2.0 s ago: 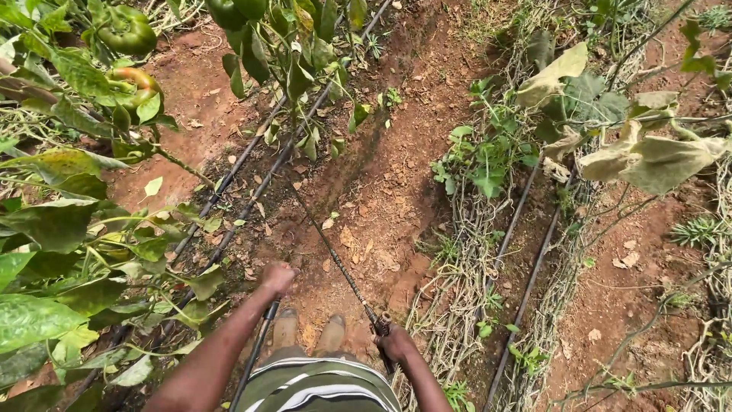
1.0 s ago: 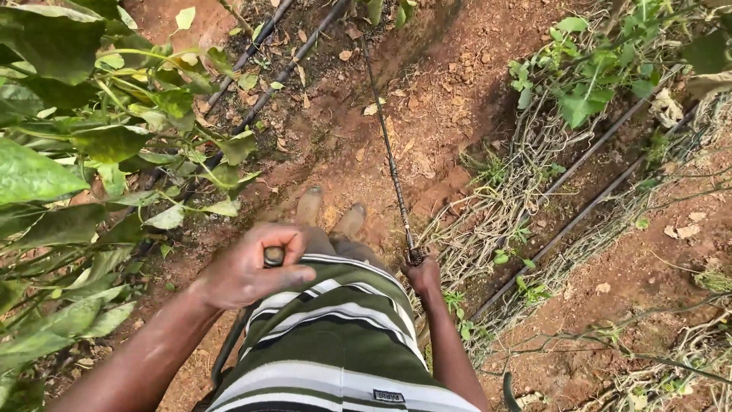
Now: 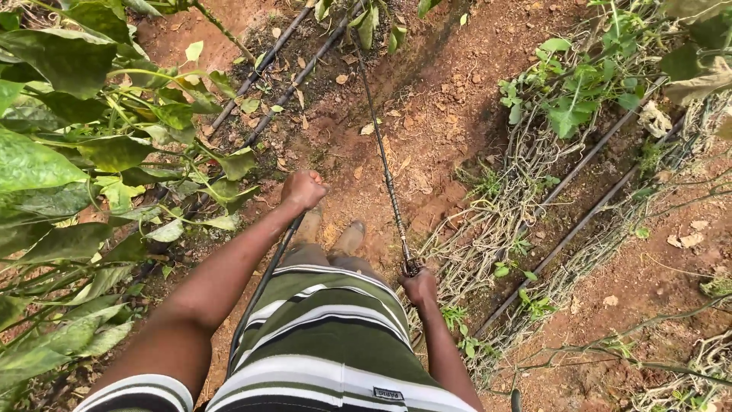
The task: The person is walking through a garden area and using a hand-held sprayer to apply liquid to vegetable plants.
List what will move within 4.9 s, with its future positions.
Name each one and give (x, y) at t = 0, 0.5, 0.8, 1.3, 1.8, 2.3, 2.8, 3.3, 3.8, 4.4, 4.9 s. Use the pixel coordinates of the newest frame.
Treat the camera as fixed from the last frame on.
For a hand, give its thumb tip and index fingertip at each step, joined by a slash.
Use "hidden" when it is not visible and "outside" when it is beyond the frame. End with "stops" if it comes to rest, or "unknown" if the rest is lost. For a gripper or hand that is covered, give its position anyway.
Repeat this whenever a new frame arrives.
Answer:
black metal spray wand: (388, 179) (388, 184) (388, 183) (405, 158) (453, 81) (480, 60) (475, 58) (482, 59) (489, 56) (488, 47) (447, 72)
black sprayer pump lever: (270, 270) (271, 268) (271, 255) (293, 191) (314, 161) (367, 129) (371, 153) (380, 165) (422, 131) (372, 167) (383, 145)
left hand: (321, 192)/(321, 194) (331, 184)/(323, 187) (334, 177)/(325, 179) (364, 120)/(353, 121) (373, 86)/(364, 86) (413, 73)/(388, 81) (408, 66)/(399, 74) (415, 70)/(403, 72) (458, 69)/(434, 68) (400, 67)/(395, 74) (427, 50)/(418, 56)
right hand: (400, 284)/(405, 285) (399, 279)/(404, 280) (398, 279)/(405, 278) (425, 235)/(438, 247) (447, 175)/(458, 181) (486, 158)/(492, 161) (487, 163)/(494, 165) (497, 160)/(501, 163) (514, 141)/(506, 155) (503, 147)/(509, 153) (482, 152)/(491, 156)

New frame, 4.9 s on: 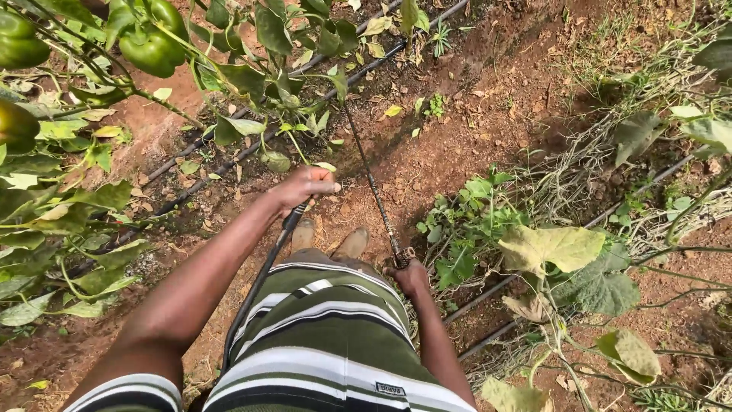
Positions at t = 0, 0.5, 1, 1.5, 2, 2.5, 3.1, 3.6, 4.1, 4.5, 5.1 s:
black metal spray wand: (374, 190) (379, 180) (383, 182) (377, 192) (372, 192) (394, 190) (452, 125) (464, 91) (473, 124) (470, 95) (476, 107)
black sprayer pump lever: (264, 270) (270, 281) (224, 331) (242, 282) (269, 272) (274, 258) (311, 156) (322, 158) (379, 137) (438, 97) (386, 164)
left hand: (332, 190)/(323, 193) (315, 188)/(308, 191) (293, 252)/(271, 262) (302, 200)/(292, 205) (325, 190)/(322, 196) (343, 178)/(334, 182) (385, 100)/(364, 102) (387, 92)/(381, 94) (447, 84)/(427, 78) (481, 85)/(459, 74) (449, 93)/(445, 92)
right hand: (384, 273)/(395, 276) (392, 269)/(401, 270) (395, 271)/(406, 271) (387, 290)/(397, 289) (386, 286)/(393, 287) (408, 265)/(414, 268) (433, 207)/(441, 214) (455, 189)/(457, 195) (466, 187)/(470, 189) (476, 192)/(479, 194) (486, 202)/(490, 208)

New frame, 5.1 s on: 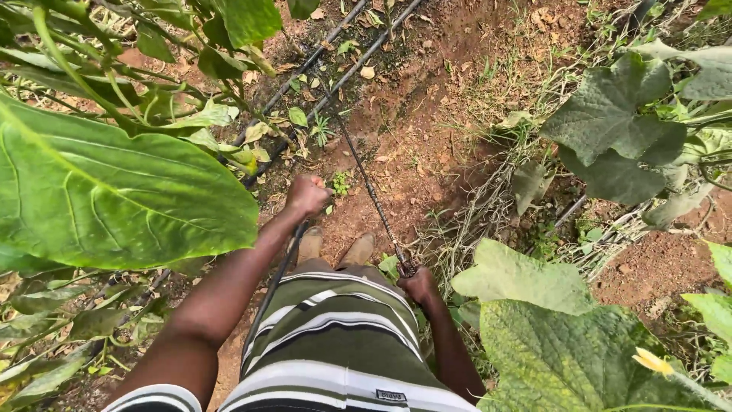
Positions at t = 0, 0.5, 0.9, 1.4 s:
black metal spray wand: (369, 189) (372, 188) (402, 167) (412, 173)
black sprayer pump lever: (273, 286) (274, 274) (275, 270) (288, 264)
left hand: (328, 195)/(322, 197) (333, 188)/(319, 194) (333, 188)/(320, 192) (342, 181)/(331, 186)
right hand: (395, 283)/(401, 287) (397, 273)/(407, 280) (415, 251)/(418, 259) (409, 268)/(418, 270)

